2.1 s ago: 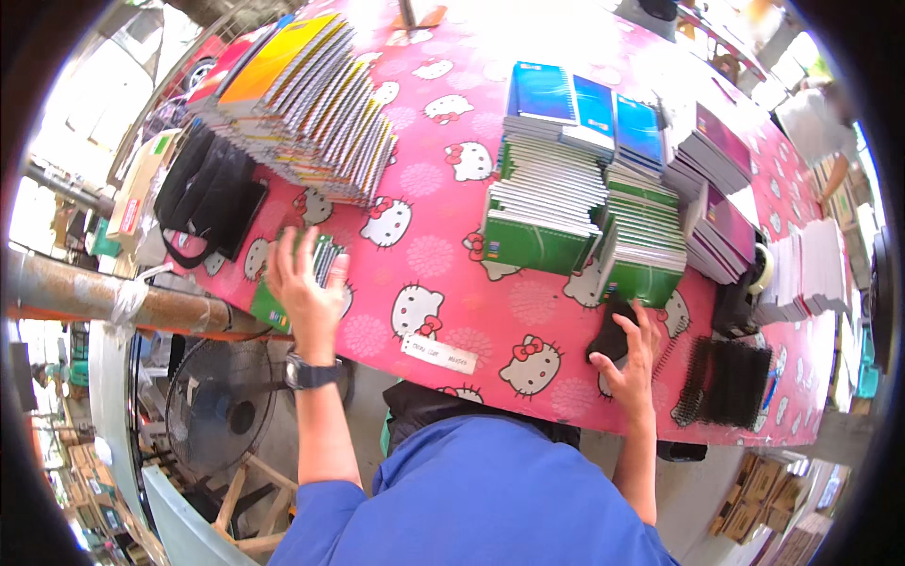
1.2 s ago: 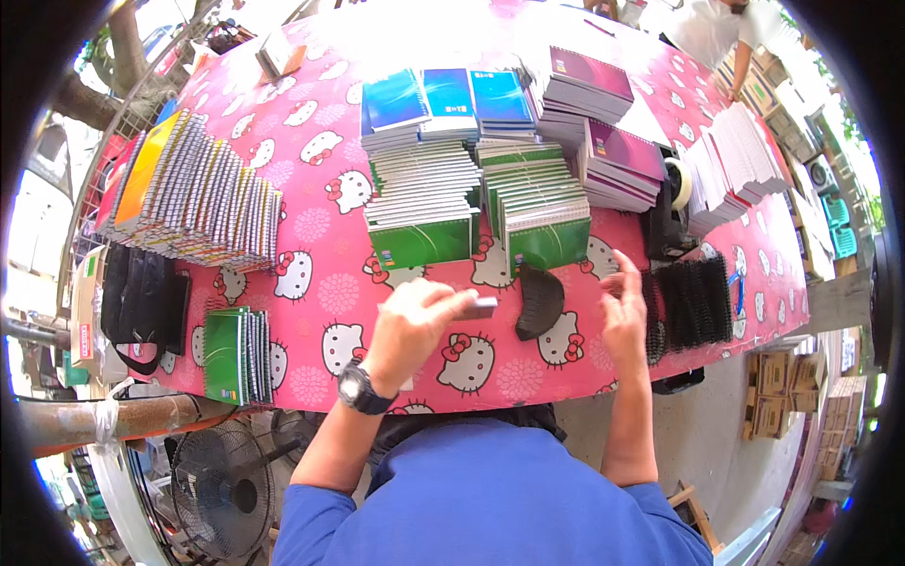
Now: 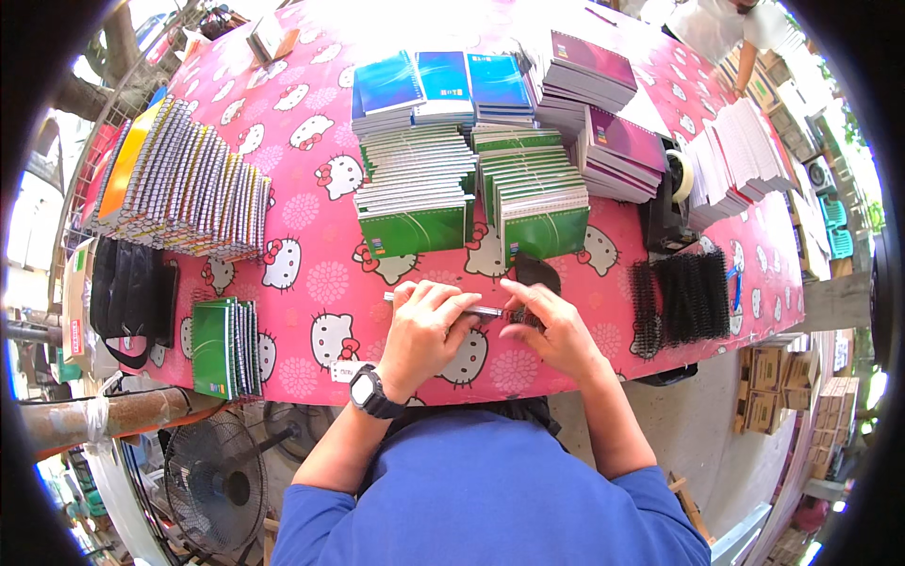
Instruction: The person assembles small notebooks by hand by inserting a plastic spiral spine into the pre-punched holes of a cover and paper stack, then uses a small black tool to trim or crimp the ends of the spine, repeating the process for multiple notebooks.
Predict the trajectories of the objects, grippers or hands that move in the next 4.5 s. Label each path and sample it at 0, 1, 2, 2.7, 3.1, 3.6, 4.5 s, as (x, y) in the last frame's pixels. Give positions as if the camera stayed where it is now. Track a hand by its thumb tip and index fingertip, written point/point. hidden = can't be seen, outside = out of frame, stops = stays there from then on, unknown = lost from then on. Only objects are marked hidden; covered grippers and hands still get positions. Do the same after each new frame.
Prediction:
black rubber pad: (536, 277) (522, 304) (491, 331) (455, 316) (464, 291) (465, 280) (465, 280)
small green notebook: (443, 306) (443, 325) (439, 323) (444, 326) (449, 334) (458, 336) (208, 362)
black spiral coil: (534, 318) (524, 366) (499, 348) (494, 354) (470, 337) (471, 333) (226, 358)
left hand: (471, 319)/(478, 298) (489, 355)/(487, 338) (455, 329)/(407, 271) (452, 342)/(421, 314) (457, 343)/(427, 314) (456, 338)/(446, 326) (184, 302)/(187, 319)
right hand: (511, 327)/(503, 292) (533, 334)/(521, 283) (511, 343)/(490, 317) (482, 334)/(466, 305) (473, 321)/(476, 280) (452, 346)/(461, 323) (503, 309)/(509, 272)

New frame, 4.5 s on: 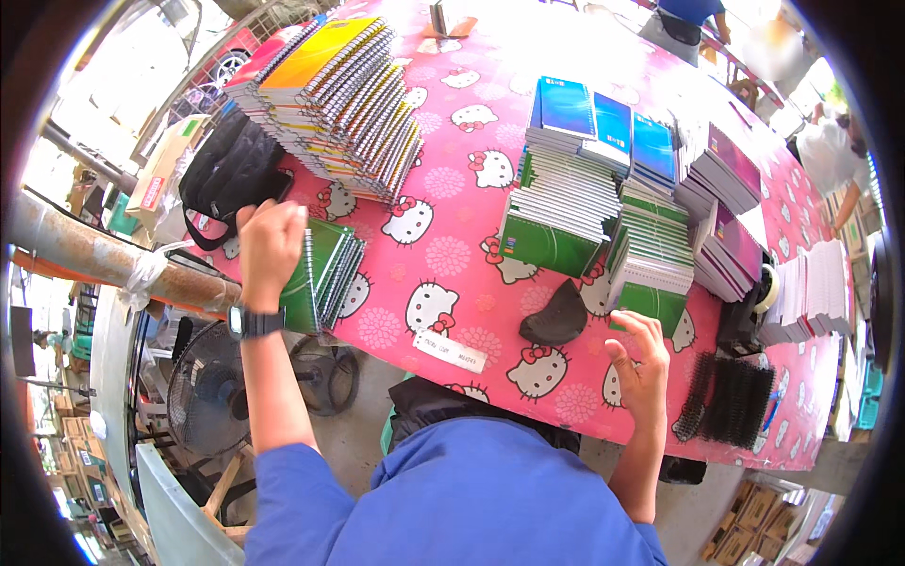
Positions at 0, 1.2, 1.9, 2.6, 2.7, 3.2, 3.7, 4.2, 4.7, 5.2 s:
black rubber pad: (556, 317) (556, 317) (556, 317) (556, 317) (556, 317) (571, 309) (566, 319) (565, 387) (560, 354) (558, 336)
small green notebook: (547, 246) (535, 297) (532, 339) (531, 343) (531, 342) (523, 345) (522, 355) (521, 360) (519, 352) (519, 350)
black spiral coil: hidden hidden (693, 380) (600, 378) (601, 378) (590, 396) (558, 409) (573, 403) (574, 398) (560, 385)
left hand: (304, 209)/(296, 227) (516, 296)/(538, 283) (526, 349)/(553, 341) (529, 351)/(551, 345) (534, 353)/(551, 343) (555, 385)/(559, 368) (542, 396)/(550, 358) (520, 368)/(520, 354) (521, 366)/(531, 342) (515, 360)/(498, 328)
right hand: (602, 343)/(616, 314) (536, 351)/(542, 336) (683, 366)/(689, 358) (573, 378)/(574, 361) (573, 379)/(573, 355) (570, 345)/(571, 298) (560, 350)/(572, 309) (580, 411)/(575, 376) (561, 399)/(562, 359) (556, 383)/(556, 343)

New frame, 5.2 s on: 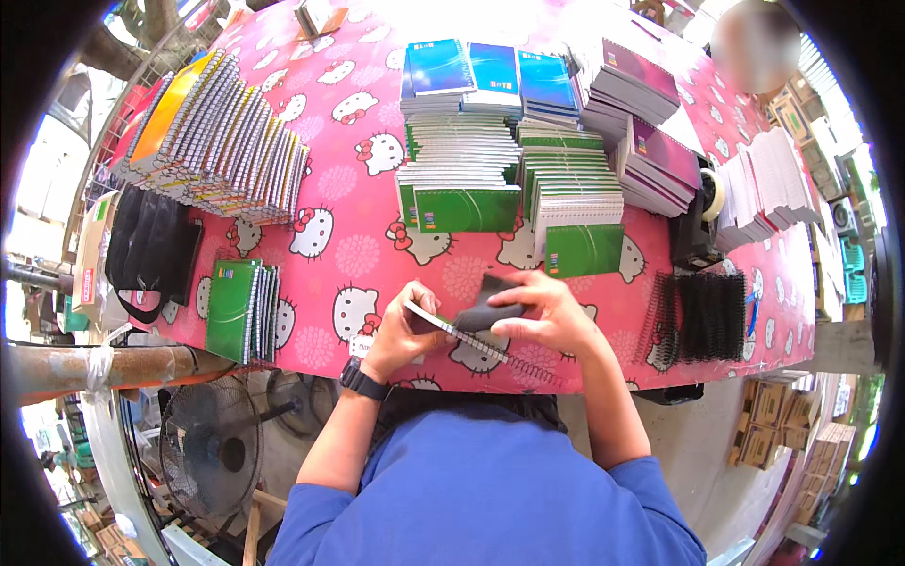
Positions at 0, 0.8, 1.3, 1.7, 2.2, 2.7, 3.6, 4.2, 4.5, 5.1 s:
black rubber pad: (488, 306) (478, 279) (538, 319) stops
small green notebook: (454, 331) (457, 331) (469, 319) (457, 330) (229, 285) (224, 306) stops
small green notebook: (468, 209) (468, 209) (468, 209) (468, 209) (468, 209) (468, 209) (473, 205) (492, 249) (484, 244) (474, 248)
black spiral coil: (503, 357) (478, 338) (485, 319) (468, 328) (212, 254) (245, 308) stops
left hand: (455, 341)/(427, 314) (460, 335)/(433, 313) (469, 324)/(453, 310) (468, 333)/(455, 322) (184, 314)/(190, 307) (256, 308)/(216, 281) (451, 191)/(461, 177) (487, 249)/(515, 242) (484, 239)/(511, 235) (489, 241)/(510, 229)
right hand: (499, 356)/(489, 314) (479, 309)/(487, 263) (467, 328)/(473, 301) (462, 339)/(470, 321) (537, 292)/(548, 252) (512, 301)/(510, 269) (530, 343)/(545, 311) (572, 325)/(584, 311) (642, 303)/(652, 300) (660, 298)/(664, 299)

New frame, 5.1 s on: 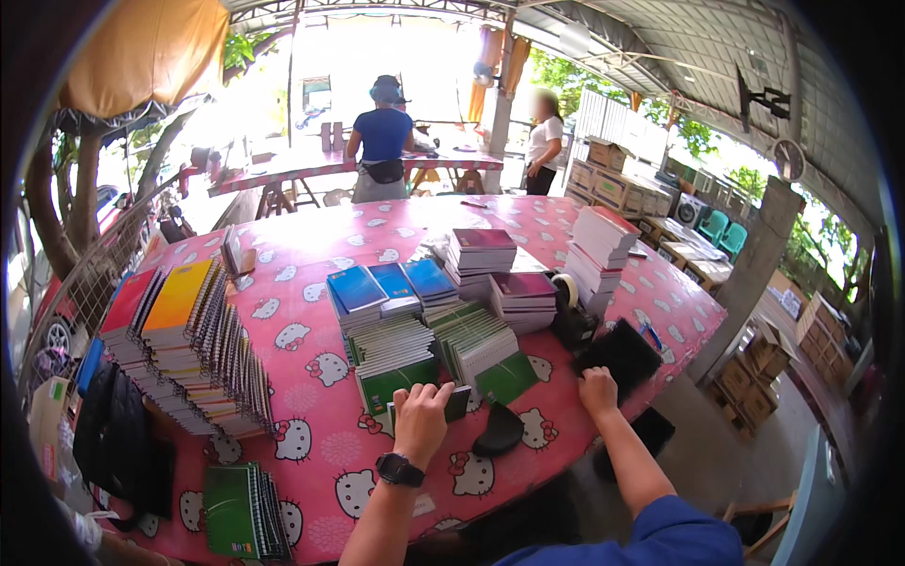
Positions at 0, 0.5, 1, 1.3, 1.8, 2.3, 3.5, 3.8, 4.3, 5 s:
black rubber pad: (499, 430) (499, 430) (499, 430) (499, 430) (499, 430) (499, 430) (499, 430) (499, 430) (496, 433) (474, 443)
small green notebook: (433, 408) (437, 419) (431, 446) (424, 465) (427, 465) (419, 461) (423, 460) (422, 463) (429, 461) (430, 471)
black spiral coil: (581, 374) (585, 363) (505, 431) (488, 448) (485, 453) (485, 455) (493, 454) (506, 462) (504, 474) (492, 481)
left hand: (439, 401)/(450, 386) (456, 419)/(461, 405) (450, 444)/(456, 437) (453, 470)/(451, 458) (453, 467)/(453, 457) (444, 471)/(456, 450) (455, 466)/(455, 454) (473, 476)/(464, 467) (468, 482)/(461, 469) (439, 485)/(439, 470)
right hand: (581, 380)/(584, 379) (590, 370)/(587, 351) (503, 435)/(492, 424) (489, 456)/(483, 441) (476, 460)/(469, 449) (479, 462)/(467, 455) (484, 460)/(482, 450) (500, 441)/(499, 420) (495, 464)/(491, 426) (480, 468)/(465, 450)

